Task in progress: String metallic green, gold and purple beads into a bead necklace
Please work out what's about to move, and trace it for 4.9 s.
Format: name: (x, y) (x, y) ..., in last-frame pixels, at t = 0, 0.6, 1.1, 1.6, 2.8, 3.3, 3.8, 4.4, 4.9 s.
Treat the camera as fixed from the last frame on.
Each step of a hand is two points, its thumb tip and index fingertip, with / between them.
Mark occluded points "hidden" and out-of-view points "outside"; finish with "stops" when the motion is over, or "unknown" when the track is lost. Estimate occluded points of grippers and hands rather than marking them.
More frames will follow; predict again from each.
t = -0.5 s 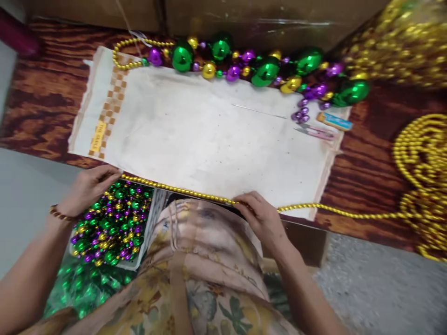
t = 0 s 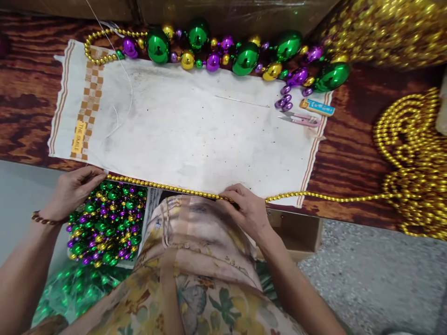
short gold bead strand: (164, 187) (165, 186) (186, 163) (221, 144) (115, 23) (70, 128) (80, 135) (92, 143) (92, 143)
long gold bead chain: (332, 198) (328, 198) (336, 212) (393, 202) (333, 189) (333, 194) stops
left hand: (106, 178)/(105, 177) (106, 177)/(106, 177) (115, 148)/(116, 151) (287, 164)/(293, 157) (200, 118)/(193, 132) (110, 170)/(106, 182) unknown
right hand: (222, 197)/(218, 197) (221, 195)/(219, 198) (250, 175)/(246, 173) (305, 159)/(294, 157) outside unknown

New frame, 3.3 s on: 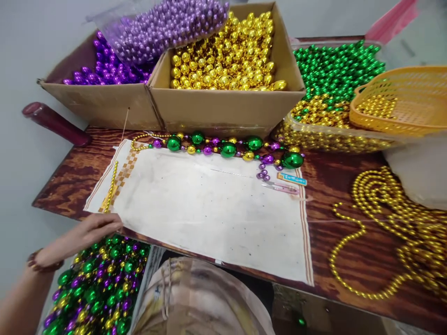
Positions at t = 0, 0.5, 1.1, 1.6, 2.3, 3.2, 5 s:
pink thread snips: (283, 188) (283, 188) (283, 188) (277, 187) (361, 191) (289, 188) (271, 197)

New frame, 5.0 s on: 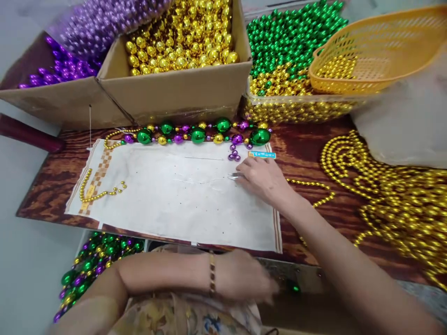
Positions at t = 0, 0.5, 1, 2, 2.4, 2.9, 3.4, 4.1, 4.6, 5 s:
long beading needle: (204, 159) (204, 159) (197, 167) (184, 181) (193, 190) (198, 192) (197, 193) (198, 194) (202, 194) (198, 195)
left hand: (272, 305)/(262, 302) (188, 150)/(192, 150) (209, 158)/(213, 159) (179, 188)/(182, 182) (191, 194)/(195, 189) (198, 201)/(202, 193) (197, 203)/(202, 195) stops
right hand: (236, 176)/(236, 174) (180, 171)/(179, 170) unknown

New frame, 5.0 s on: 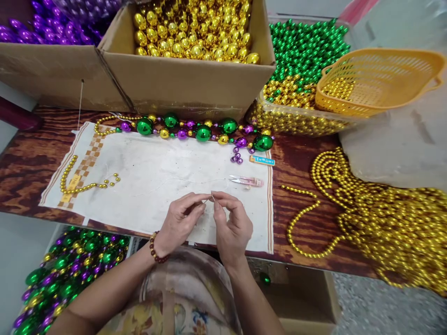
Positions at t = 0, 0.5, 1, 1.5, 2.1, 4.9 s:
left hand: (204, 206)/(215, 196) (204, 206)/(215, 196) (205, 206)/(214, 197) (205, 206)/(213, 198) (205, 205)/(212, 198) (212, 240)/(224, 239)

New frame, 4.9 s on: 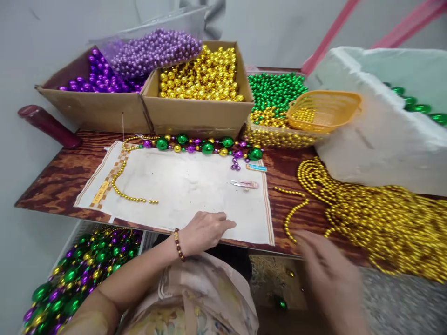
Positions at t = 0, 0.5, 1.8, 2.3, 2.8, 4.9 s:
long beading needle: hidden (240, 191) (245, 202) (248, 199) (251, 196) hidden
handful of small green beads: hidden hidden hidden (260, 99) (297, 75) (223, 172)
left hand: (222, 226)/(231, 227) (189, 189)/(192, 176) unknown

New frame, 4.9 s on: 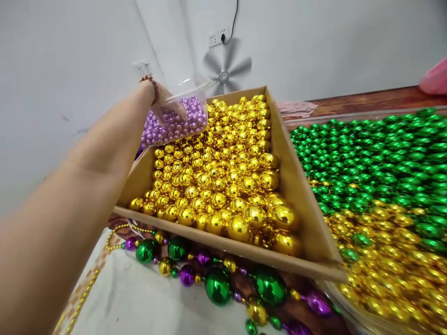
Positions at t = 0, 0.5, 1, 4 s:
handful of small light purple beads: hidden (150, 86) (208, 230) hidden

